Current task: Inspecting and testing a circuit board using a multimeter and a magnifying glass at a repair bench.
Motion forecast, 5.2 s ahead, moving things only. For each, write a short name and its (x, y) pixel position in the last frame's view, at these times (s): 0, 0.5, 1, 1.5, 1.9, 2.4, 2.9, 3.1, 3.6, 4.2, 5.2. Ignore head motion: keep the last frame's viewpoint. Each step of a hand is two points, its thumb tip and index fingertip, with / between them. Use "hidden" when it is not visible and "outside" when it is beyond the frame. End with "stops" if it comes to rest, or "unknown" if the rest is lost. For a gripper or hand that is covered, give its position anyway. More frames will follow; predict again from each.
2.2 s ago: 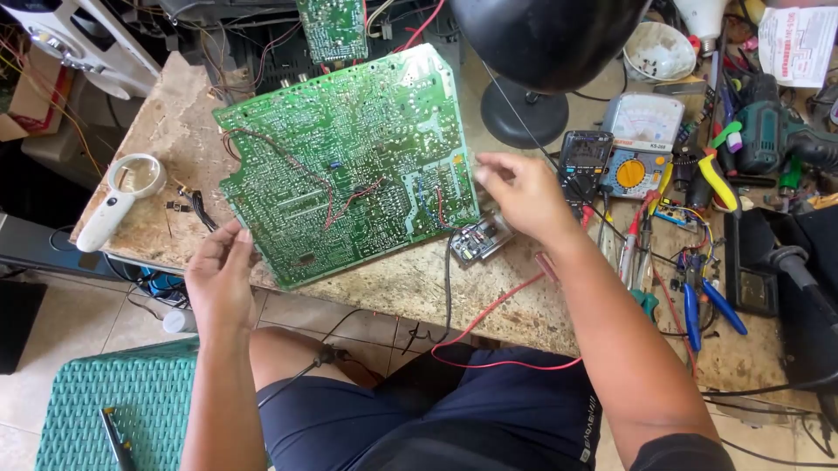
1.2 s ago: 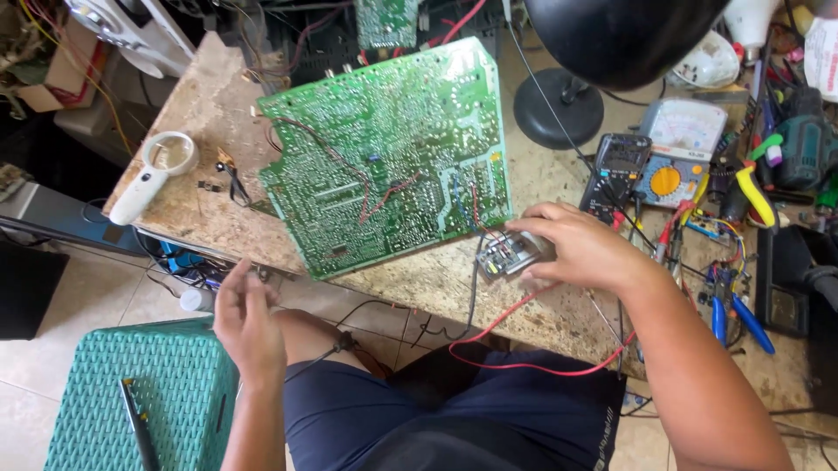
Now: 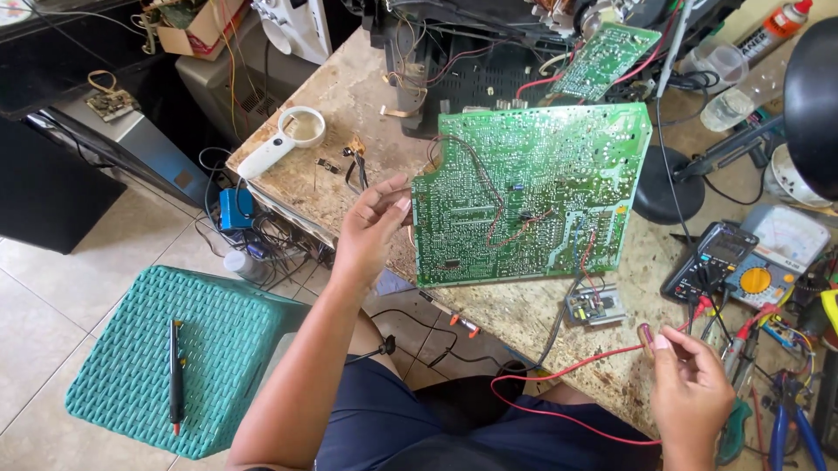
red and grey multimeter probe: (736, 351) (736, 351) (736, 351) (736, 351) (736, 351) (736, 351) (736, 351) (736, 351) (736, 351) (731, 350) (668, 369)
tester screwdriver with translucent red handle: (647, 340) (647, 340) (647, 340) (647, 340) (647, 340) (647, 340) (647, 340) (656, 346) (714, 350) hidden hidden
left hand: (405, 205)/(405, 179) (415, 197)/(413, 183) (417, 209)/(404, 192) (388, 218)/(396, 198) (337, 287)/(353, 306) (350, 326)/(357, 316) (375, 327)/(381, 317) (401, 330)/(399, 325) (373, 322)/(359, 313) (349, 320)/(342, 312) (358, 326)/(357, 320)
right hand: (659, 343)/(666, 329) (639, 351)/(644, 336) (642, 363)/(646, 350) (643, 365)/(645, 354) (641, 369)/(643, 359) (626, 377)/(625, 370) (641, 388)/(636, 384) (674, 374)/(682, 360) (757, 380)/(760, 370) (743, 370)/(746, 362) (681, 371)/(653, 342)

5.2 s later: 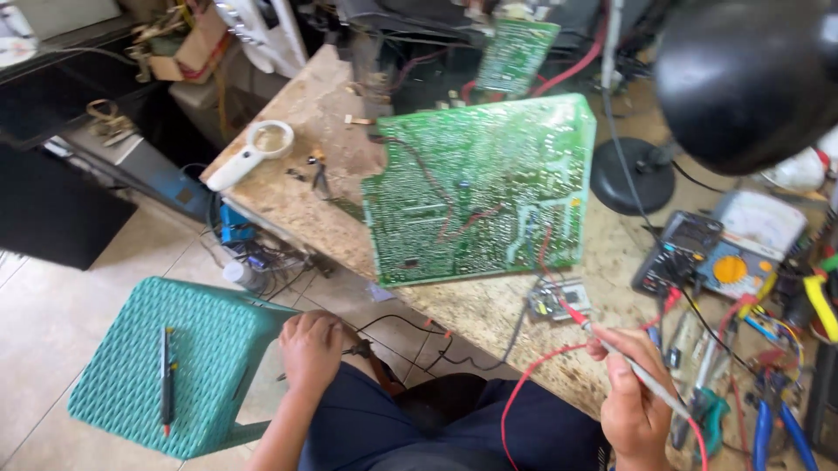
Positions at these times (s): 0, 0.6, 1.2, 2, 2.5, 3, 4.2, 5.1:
red and grey multimeter probe: (621, 358) (569, 348) (378, 271) (389, 252) (424, 322) (553, 275) (542, 246) (542, 245)
yellow taped light bulb box: hidden hidden hidden (347, 130) (367, 153) (336, 145) stops
left hand: (335, 327)/(335, 322) (351, 181)/(368, 130) (349, 184)/(403, 149) (320, 162)/(344, 102) (322, 165)/(360, 109) (329, 162)/(334, 90) (357, 357)/(350, 347) (354, 340)/(347, 330)
right hand: (620, 358)/(597, 331) (545, 347)/(533, 323) (386, 296)/(363, 301) (371, 284)/(361, 269) (391, 343)/(390, 324) (546, 278)/(545, 262) (541, 245)/(536, 237) (540, 248)/(532, 239)

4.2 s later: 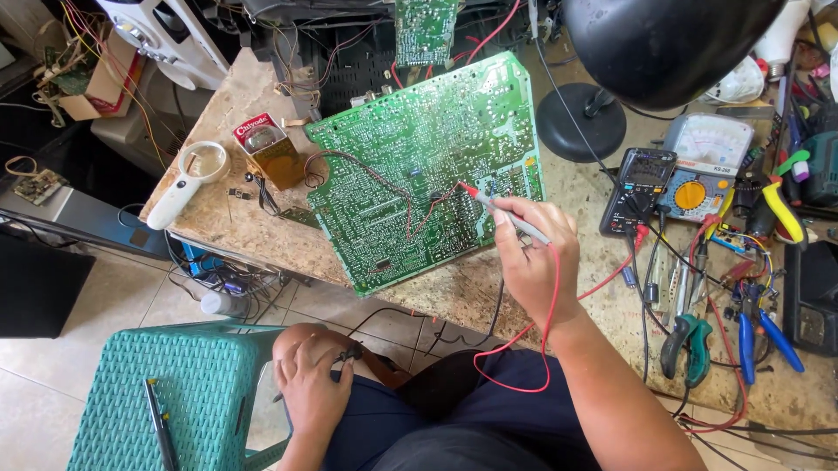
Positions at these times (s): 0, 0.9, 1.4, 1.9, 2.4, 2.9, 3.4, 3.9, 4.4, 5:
black power plug with cord: (348, 355) (340, 346) (257, 312) (230, 282) (228, 281) (230, 277) (220, 273) (222, 275) (234, 312) (322, 347)
left hand: (350, 364)/(342, 355) (343, 349)/(333, 340) (261, 314)/(249, 310) (238, 279)/(225, 276) (236, 277)/(224, 274) (238, 274)/(226, 271) (231, 266)/(224, 269) (233, 271)/(227, 273) (238, 323)/(232, 325) (327, 352)/(317, 344)

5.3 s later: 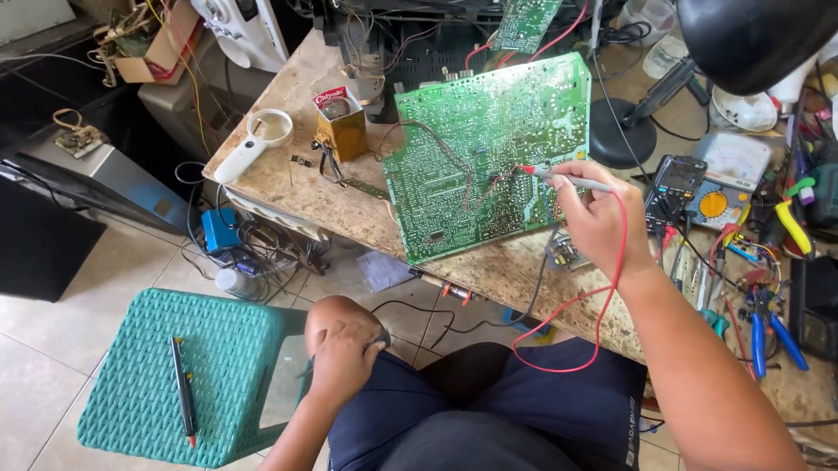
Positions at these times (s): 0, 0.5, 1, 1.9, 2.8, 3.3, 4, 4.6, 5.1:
red and grey multimeter probe: (566, 179) (563, 182) (566, 182) (605, 199) (762, 284) (700, 208) (710, 191) (694, 196) (702, 190)
left hand: (382, 343)/(377, 336) (350, 273)/(337, 260) (355, 147)/(335, 108) (318, 99)/(304, 90) (292, 213)/(280, 204) (282, 237)/(269, 227) (332, 301)/(324, 295) (342, 312)/(333, 302) (341, 311)/(334, 302)
right hand: (558, 181)/(549, 181) (555, 185)/(548, 175) (559, 189)/(550, 181) (598, 201)/(586, 191) (755, 266)/(747, 251) (672, 218)/(685, 210) (680, 198)/(691, 202) (664, 210)/(681, 210) (672, 199)/(682, 205)

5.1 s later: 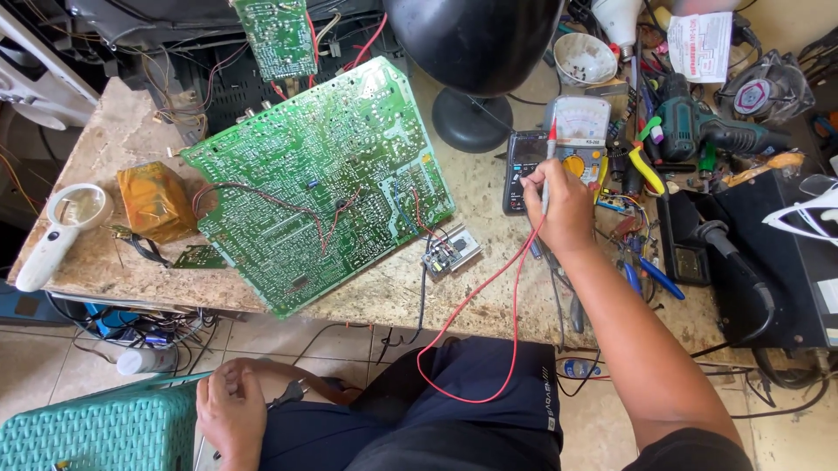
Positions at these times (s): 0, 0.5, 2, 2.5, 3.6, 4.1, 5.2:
red and grey multimeter probe: (549, 164) (577, 235) (541, 273) (542, 265) (408, 208) (408, 208) (399, 209)
black power plug with cord: (292, 391) (292, 391) (292, 391) (292, 391) (276, 373) (276, 373) (141, 335)
yellow taped light bulb box: (157, 201) (157, 201) (164, 186) stops
left hand: (243, 373)/(233, 366) (120, 295)/(99, 293) (163, 210)/(128, 182) (122, 296)/(113, 293) (282, 377)/(274, 371) (281, 375)/(274, 371) (157, 330)/(143, 330)
right hand: (526, 179)/(536, 183) (542, 238)/(552, 244) (517, 271)/(521, 266) (518, 269)/(523, 263) (405, 209)/(400, 199) (403, 210)/(395, 203) (398, 211)/(391, 209)

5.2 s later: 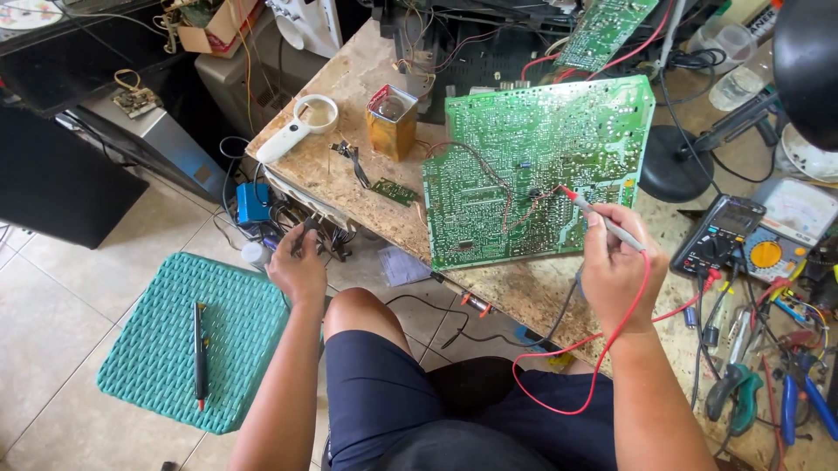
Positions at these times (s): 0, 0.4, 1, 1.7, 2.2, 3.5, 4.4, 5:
red and grey multimeter probe: (602, 218) (601, 219) (600, 221) (604, 221) (606, 218) (783, 362) (676, 331) (677, 327)
black power plug with cord: (304, 233) (303, 226) (308, 221) (306, 221) (304, 230) (404, 353) (414, 347) (407, 349)
left hand: (312, 235)/(303, 229) (309, 229)/(302, 222) (315, 220)/(305, 214) (313, 215)/(303, 215) (306, 227)/(302, 230) (402, 344)/(396, 342) (407, 342)/(397, 338) (401, 346)/(390, 344)
right hand: (599, 220)/(594, 215) (601, 223)/(594, 217) (600, 222)/(591, 215) (599, 221)/(587, 213) (601, 218)/(588, 214) (782, 362)/(782, 342) (653, 326)/(658, 273) (669, 340)/(671, 342)

